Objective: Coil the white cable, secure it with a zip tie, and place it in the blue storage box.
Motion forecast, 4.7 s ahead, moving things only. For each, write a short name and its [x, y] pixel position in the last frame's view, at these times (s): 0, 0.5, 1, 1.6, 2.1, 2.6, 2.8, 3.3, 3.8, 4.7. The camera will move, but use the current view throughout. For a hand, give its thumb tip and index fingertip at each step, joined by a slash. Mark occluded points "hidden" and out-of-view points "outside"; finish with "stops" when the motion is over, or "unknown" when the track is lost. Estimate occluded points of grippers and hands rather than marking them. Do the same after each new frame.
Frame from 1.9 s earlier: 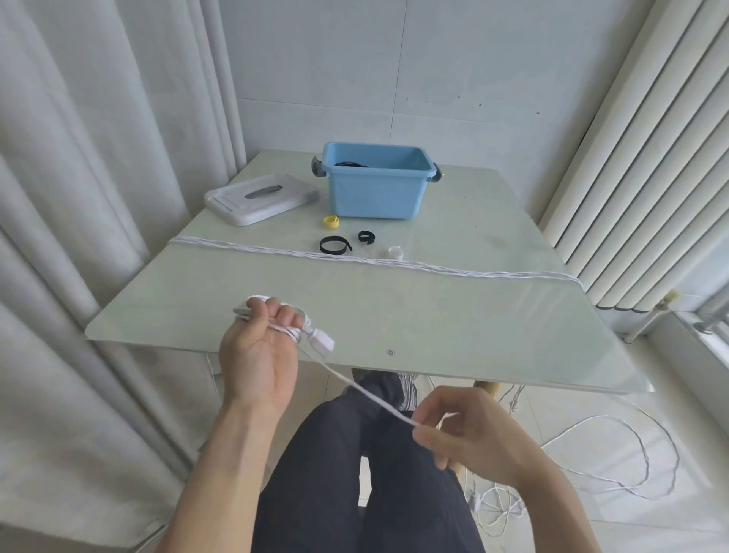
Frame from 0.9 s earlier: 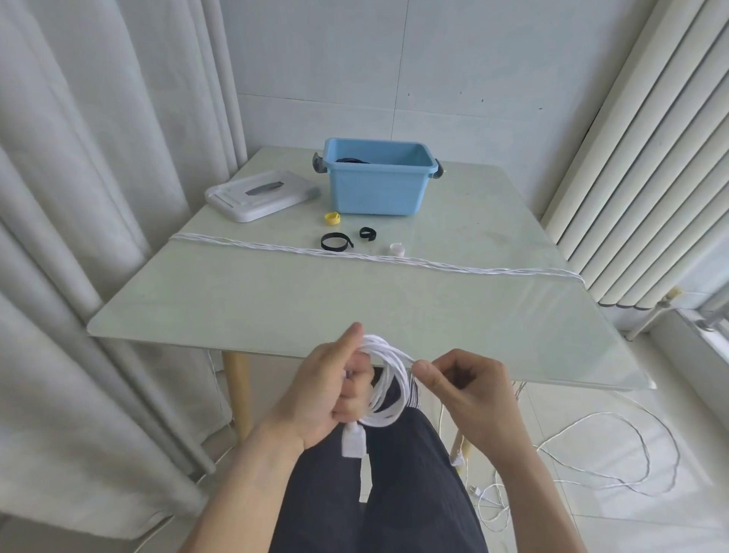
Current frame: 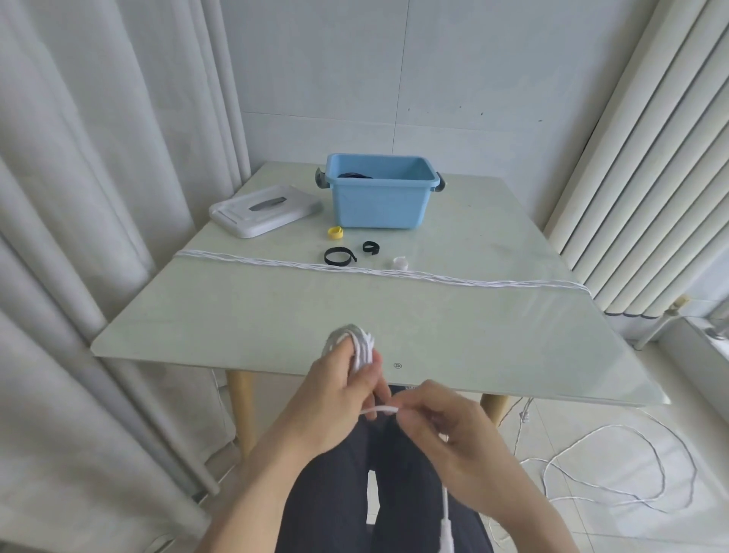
white extension cable: [355, 351] [407, 411] [356, 351] [363, 358] [418, 447] [416, 404] [415, 360] [407, 291] [380, 237] [338, 218]
left hand: [376, 357]/[375, 370] [398, 347]/[368, 396] [302, 321]/[313, 356] [392, 372]/[387, 366] [397, 339]/[434, 424] [395, 315]/[414, 373] [422, 294]/[418, 338] [416, 278]/[408, 295] [377, 209]/[374, 232] [314, 200]/[320, 214]
right hand: [401, 410]/[381, 412] [426, 362]/[437, 374] [416, 391]/[419, 389] [389, 412]/[398, 400] [407, 380]/[401, 381] [404, 317]/[412, 358] [413, 285]/[408, 316] [423, 246]/[414, 264] [401, 208]/[396, 239] [372, 244]/[369, 243]

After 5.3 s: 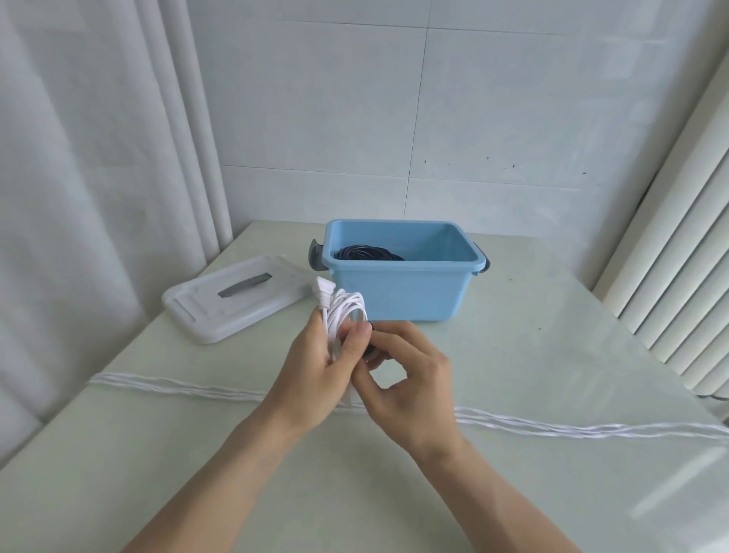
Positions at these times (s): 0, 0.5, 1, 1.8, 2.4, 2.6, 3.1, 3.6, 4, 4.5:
white extension cable: [339, 317] [350, 318] [374, 339] [384, 353] [394, 364] [396, 368] [398, 363] [391, 400] [414, 421] [405, 441]
small black cable tie: [371, 351] [382, 329] [413, 370] [411, 372] [427, 360] [428, 355] [442, 373] [413, 369] [427, 372] [420, 380]
left hand: [364, 317]/[360, 325] [367, 336]/[366, 331] [385, 344]/[391, 343] [399, 376]/[403, 355] [404, 393]/[407, 361] [407, 399]/[405, 367] [393, 352]/[405, 358] [398, 358]/[413, 378] [419, 377]/[417, 408] [414, 403]/[417, 399]
right hand: [360, 352]/[355, 329] [380, 332]/[391, 334] [398, 352]/[414, 351] [401, 373]/[388, 376] [397, 383]/[391, 389] [397, 374]/[416, 397] [401, 377]/[394, 395] [410, 366]/[405, 354] [420, 354]/[425, 365] [415, 356]/[425, 378]

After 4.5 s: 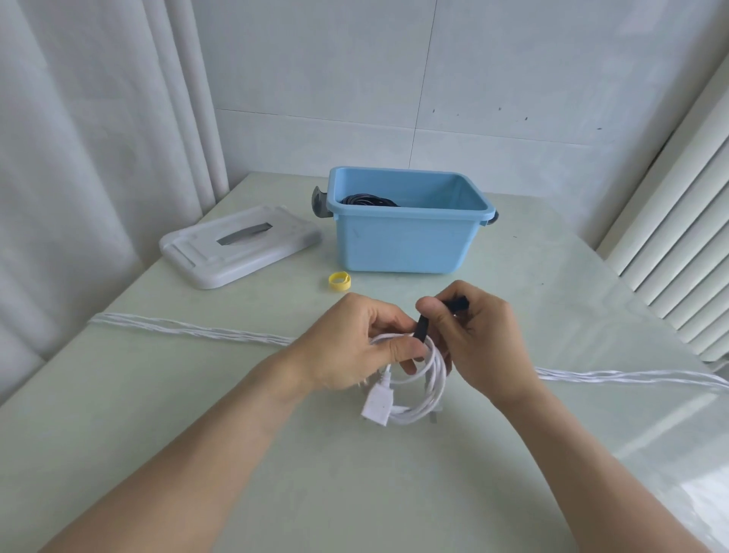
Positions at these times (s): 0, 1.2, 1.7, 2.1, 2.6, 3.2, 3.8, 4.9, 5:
white extension cable: [410, 379] [402, 334] [411, 340] [427, 340] [407, 335] [414, 358] [412, 349] [423, 356] [424, 360]
small black cable tie: [426, 323] [399, 297] [408, 302] [415, 319] [411, 315] [415, 330] [411, 321] [430, 302] [430, 305]
left hand: [420, 342]/[423, 339] [374, 302]/[391, 295] [377, 292]/[394, 285] [406, 297]/[413, 299] [414, 303]/[403, 301] [422, 319]/[407, 321] [410, 303]/[411, 312] [423, 317]/[413, 322] [425, 322]/[413, 323]
right hand: [422, 298]/[432, 320] [404, 329]/[403, 334] [406, 352]/[417, 355] [413, 345]/[411, 339] [417, 316]/[424, 294] [422, 336]/[421, 305] [427, 318]/[416, 306] [426, 298]/[428, 313] [424, 300]/[423, 312]

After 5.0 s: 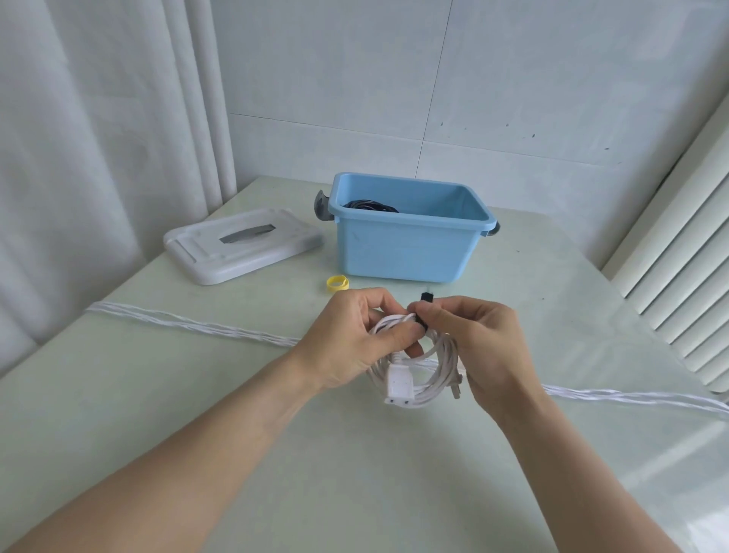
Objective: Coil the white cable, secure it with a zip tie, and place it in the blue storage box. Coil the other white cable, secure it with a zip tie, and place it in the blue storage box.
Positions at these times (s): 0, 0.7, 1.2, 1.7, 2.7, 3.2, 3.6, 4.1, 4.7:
white extension cable: [415, 365] [414, 356] [407, 344] [414, 286] [395, 120] [357, 196] [361, 200] [366, 205] [366, 205]
small black cable tie: [424, 310] [434, 336] [431, 325] [433, 291] [410, 117] [388, 148] [370, 172] [349, 202] hidden
left hand: [417, 327]/[406, 327] [426, 341]/[416, 331] [418, 318]/[396, 308] [360, 257]/[369, 244] [351, 290]/[343, 279] [349, 304]/[347, 297] [350, 305]/[346, 303] [342, 291]/[340, 307] [347, 359]/[349, 352]
right hand: [418, 305]/[416, 316] [424, 324]/[387, 327] [416, 310]/[405, 332] [441, 280]/[426, 291] [405, 127]/[407, 128] [361, 197]/[364, 197] [343, 211]/[356, 216] [393, 196]/[379, 195] [380, 384]/[376, 365]

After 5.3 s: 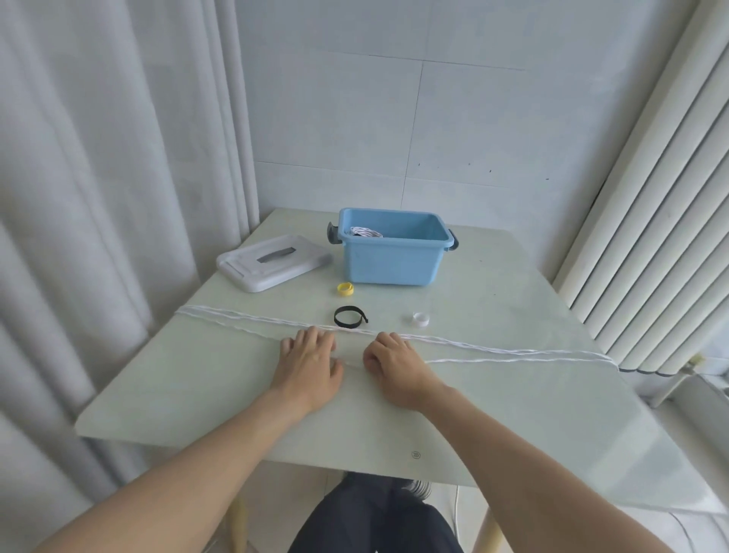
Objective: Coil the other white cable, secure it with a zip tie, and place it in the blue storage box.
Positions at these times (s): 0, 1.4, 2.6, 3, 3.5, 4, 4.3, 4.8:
white extension cable: [353, 363] [422, 353] [468, 459] [504, 474] [462, 512] [472, 497] [451, 518] [467, 482]
left hand: [338, 363]/[328, 359] [354, 373]/[338, 395] [406, 486]/[396, 517] [395, 504]/[383, 539] [452, 499]/[450, 537] [380, 520]/[364, 552] [448, 518]/[465, 547] [416, 512]/[402, 549]
right hand: [372, 359]/[370, 365] [512, 400]/[526, 405] [534, 433]/[544, 447] [635, 457]/[633, 456] [453, 533]/[456, 518] [674, 482]/[677, 467] [459, 526]/[449, 503] [546, 446]/[529, 456]

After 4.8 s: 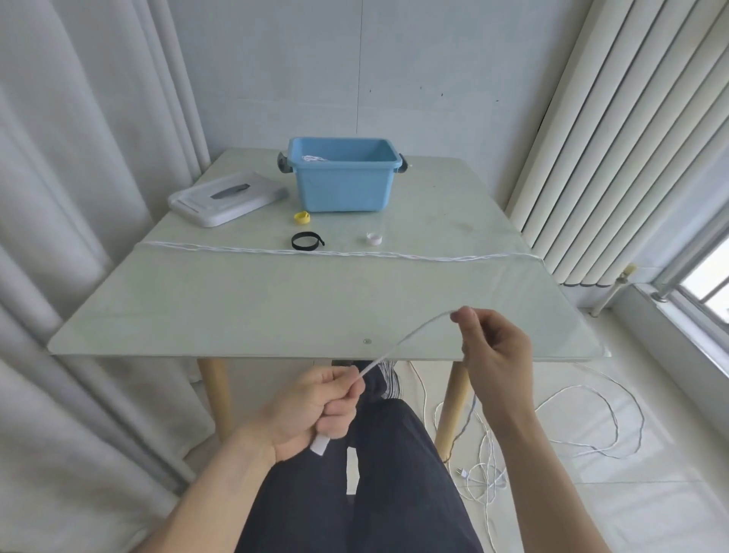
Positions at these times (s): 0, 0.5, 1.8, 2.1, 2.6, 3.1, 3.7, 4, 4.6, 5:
white extension cable: [401, 342] [323, 342] [367, 380] [369, 378] [356, 368] [288, 331] [322, 365] [351, 376] [351, 351] [350, 345]
left hand: [361, 370]/[350, 395] [263, 306]/[280, 289] [363, 350]/[376, 371] [365, 341]/[354, 374] [334, 323]/[320, 352] [271, 300]/[256, 285] [326, 348]/[345, 330] [351, 340]/[381, 386] [327, 317]/[331, 339] [316, 312]/[311, 329]
right hand: [463, 308]/[450, 318] [382, 413]/[386, 421] [392, 342]/[385, 376] [387, 337]/[381, 370] [376, 356]/[385, 374] [405, 413]/[418, 424] [399, 378]/[404, 394] [414, 308]/[403, 329] [375, 334]/[368, 352] [381, 327]/[367, 342]

